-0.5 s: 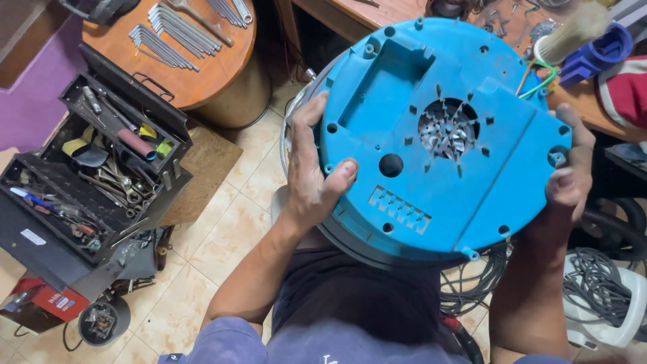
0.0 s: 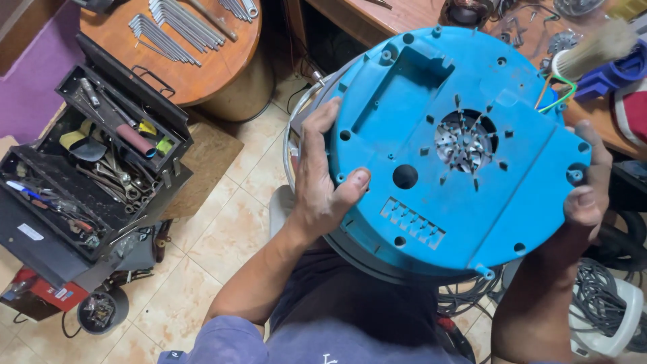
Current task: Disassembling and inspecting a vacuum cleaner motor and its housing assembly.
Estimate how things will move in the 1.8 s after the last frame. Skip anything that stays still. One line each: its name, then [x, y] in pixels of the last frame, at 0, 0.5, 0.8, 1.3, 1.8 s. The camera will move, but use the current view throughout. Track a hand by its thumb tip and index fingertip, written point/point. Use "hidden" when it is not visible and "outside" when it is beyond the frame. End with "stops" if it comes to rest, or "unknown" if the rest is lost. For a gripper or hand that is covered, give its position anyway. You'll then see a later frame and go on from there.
round blue vacuum motor housing: [455, 152] [476, 117] [462, 105] [454, 80] [456, 82]
left hand: [363, 176]/[333, 110] [375, 173]/[343, 89] [373, 160]/[344, 84] [378, 139]/[336, 57] [436, 143]/[403, 98]
right hand: [590, 192]/[580, 129] [619, 185]/[614, 130] [582, 183]/[602, 125] [570, 136]/[595, 109] [540, 143]/[585, 108]

